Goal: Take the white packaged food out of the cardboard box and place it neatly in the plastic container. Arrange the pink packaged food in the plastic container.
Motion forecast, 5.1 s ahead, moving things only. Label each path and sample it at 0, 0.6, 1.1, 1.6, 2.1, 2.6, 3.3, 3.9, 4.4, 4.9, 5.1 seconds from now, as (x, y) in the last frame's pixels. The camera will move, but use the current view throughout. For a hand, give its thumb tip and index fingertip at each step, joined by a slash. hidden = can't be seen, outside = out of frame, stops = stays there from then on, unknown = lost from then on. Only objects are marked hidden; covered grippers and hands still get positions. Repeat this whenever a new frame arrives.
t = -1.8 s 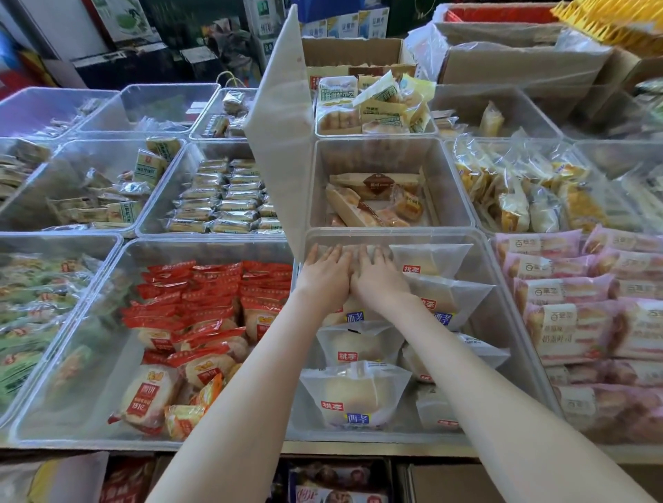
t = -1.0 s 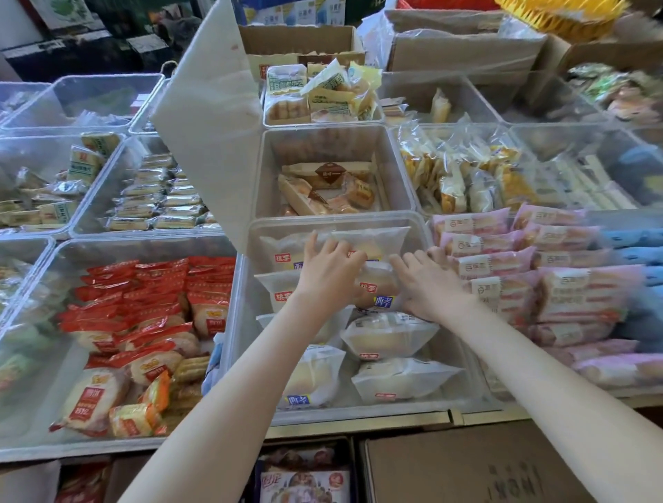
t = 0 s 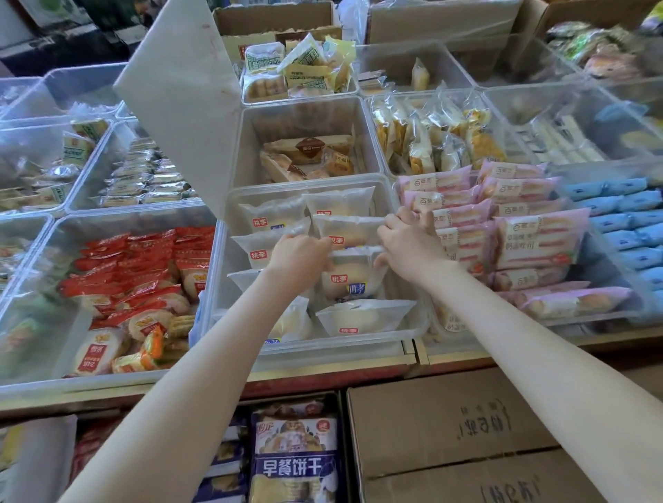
white wrapped bun: (350, 275) (354, 280) (354, 280) (354, 280) (354, 280) (354, 280) (338, 281) (343, 275) stops
white wrapped bun: (364, 317) (364, 317) (361, 305) (352, 309) stops
white wrapped bun: (284, 322) (284, 322) (284, 322) (284, 322) (269, 322) stops
left hand: (321, 254)/(322, 245) (347, 327)/(340, 305) (312, 280)/(317, 287) (307, 312)/(298, 285) (224, 306)/(229, 314) (223, 304)/(232, 301) (310, 302)/(316, 284) (456, 257)/(449, 251) (483, 210)/(474, 214) (481, 155)/(480, 147) (476, 155)/(471, 160)
right hand: (370, 255)/(381, 237) (397, 307)/(404, 305) (406, 293)/(412, 290) (398, 291)/(387, 278) (306, 295)/(304, 294) (322, 305)/(326, 290) (360, 292)/(358, 287) (564, 250)/(551, 231) (604, 201)/(588, 194) (559, 163)/(545, 157) (550, 159)/(545, 162)

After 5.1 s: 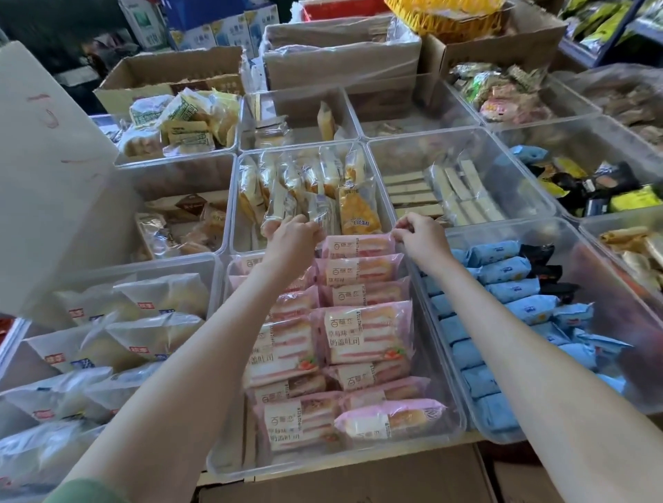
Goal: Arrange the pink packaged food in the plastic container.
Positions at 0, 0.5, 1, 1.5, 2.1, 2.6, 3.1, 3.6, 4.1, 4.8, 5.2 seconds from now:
pink toast packet: (368, 332) (368, 332) (368, 332) (368, 332) (368, 332) (368, 332) (368, 332) (365, 328) (368, 328) (374, 316) (367, 322)
left hand: (314, 229)/(317, 231) (315, 244)/(318, 253) (326, 255)/(320, 255) (327, 249)/(325, 243) (328, 273)/(326, 278) (319, 284)/(324, 287) (319, 283)/(321, 269) (331, 303)/(324, 299) (318, 307)/(318, 307) (324, 302)/(328, 280) (232, 332)/(226, 309)
right hand: (397, 230)/(392, 234) (395, 231)/(395, 237) (406, 248)/(401, 253) (405, 246)/(408, 251) (404, 279)/(404, 271) (411, 279)/(416, 281) (418, 275)/(416, 269) (406, 306)/(406, 309) (412, 311)/(410, 309) (429, 304)/(425, 292) (334, 305)/(325, 286)

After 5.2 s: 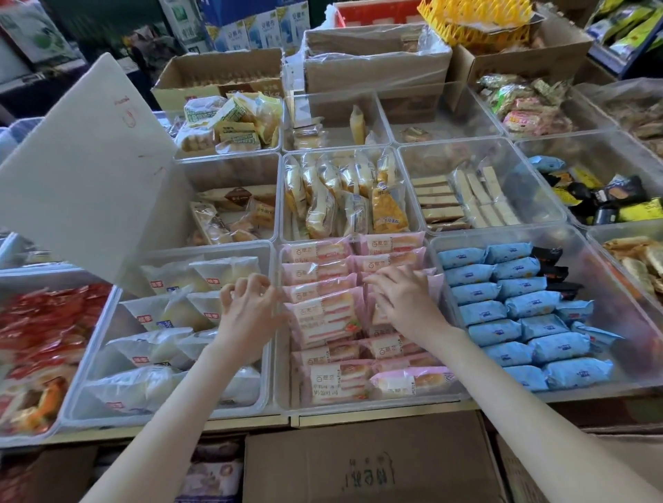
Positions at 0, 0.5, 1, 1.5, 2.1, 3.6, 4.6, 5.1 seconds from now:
pink toast packet: (411, 382) (411, 382) (411, 382) (411, 382) (411, 382) (411, 382) (396, 381) (409, 383)
left hand: (289, 306)/(283, 288) (270, 303)/(273, 301) (282, 283)/(285, 279) (282, 277)/(282, 275) (277, 258)/(278, 256) (290, 366)/(293, 358) (295, 376)/(299, 360) (351, 363)/(360, 345)
right hand: (373, 289)/(365, 274) (357, 295)/(365, 297) (353, 271)/(351, 266) (358, 272)/(360, 271) (358, 249)/(357, 247) (373, 356)/(365, 359) (386, 387)/(381, 363) (413, 364)/(412, 353)

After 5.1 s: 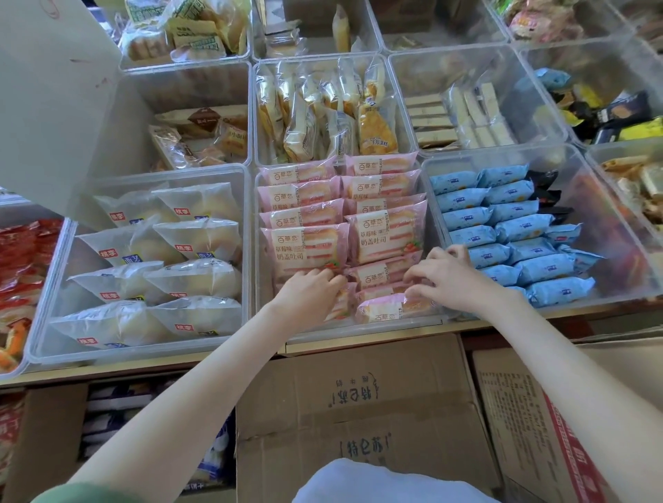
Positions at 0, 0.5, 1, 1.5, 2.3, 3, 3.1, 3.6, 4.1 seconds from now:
pink toast packet: (386, 232) (386, 232) (386, 232) (386, 230) (380, 214) (388, 225) (385, 228) (388, 213) (366, 189)
left hand: (338, 290)/(347, 273) (340, 283)/(358, 279) (362, 289)/(351, 285) (339, 273)/(342, 260) (363, 264)/(359, 260) (353, 212)/(354, 191) (351, 213)/(349, 198) (347, 198)/(342, 197) (321, 183)/(321, 188)
right hand: (401, 288)/(400, 279) (412, 305)/(406, 284) (383, 283)/(380, 275) (400, 267)/(393, 254) (392, 266)/(393, 251) (425, 214)/(421, 181) (425, 210)/(416, 184) (432, 193)/(432, 190) (425, 235)/(412, 230)

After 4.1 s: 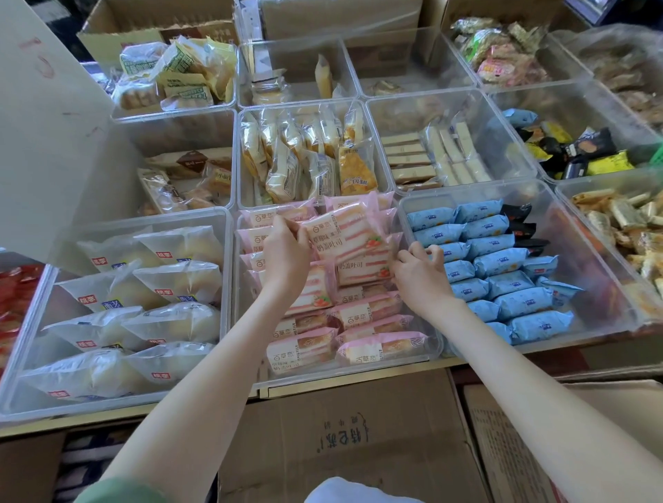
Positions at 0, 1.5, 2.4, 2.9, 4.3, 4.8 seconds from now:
pink toast packet: (343, 230) (359, 242) (360, 253) stops
pink toast packet: (373, 329) (373, 329) (373, 329) (373, 329) (377, 344) (377, 344)
left hand: (299, 226)/(299, 231) (323, 301)/(328, 292) (328, 313)/(324, 304) (322, 307)/(326, 305) (348, 329)/(337, 316) (348, 338)/(344, 342)
right hand: (404, 273)/(392, 268) (420, 281)/(410, 277) (414, 293)/(405, 293) (427, 290)/(411, 283) (397, 321)/(397, 312) (421, 330)/(419, 339)

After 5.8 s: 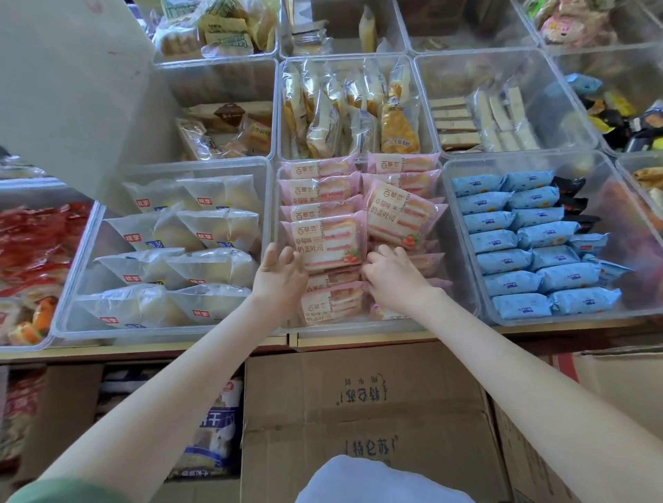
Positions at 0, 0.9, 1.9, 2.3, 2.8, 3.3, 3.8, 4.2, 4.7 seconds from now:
pink toast packet: (325, 241) (325, 241) (329, 244) (323, 237) (309, 191) (312, 203) (317, 233) (323, 241) (323, 238)
pink toast packet: (331, 278) (330, 285) (326, 274) (324, 270) (321, 264) (322, 271) stops
left hand: (288, 286)/(297, 269) (283, 277)/(295, 261) (283, 246)/(288, 223) (289, 226)/(286, 223) (262, 183)/(260, 189) (264, 199)/(263, 204) (275, 215)/(270, 220) (279, 221)/(279, 217) (278, 196)/(283, 198)
right hand: (366, 276)/(363, 273) (366, 262)/(358, 255) (365, 244)/(369, 225) (360, 219)/(351, 210) (360, 257)/(348, 239) (352, 267)/(348, 257) (349, 226)/(350, 212) (370, 226)/(375, 231) (358, 185)/(350, 189)

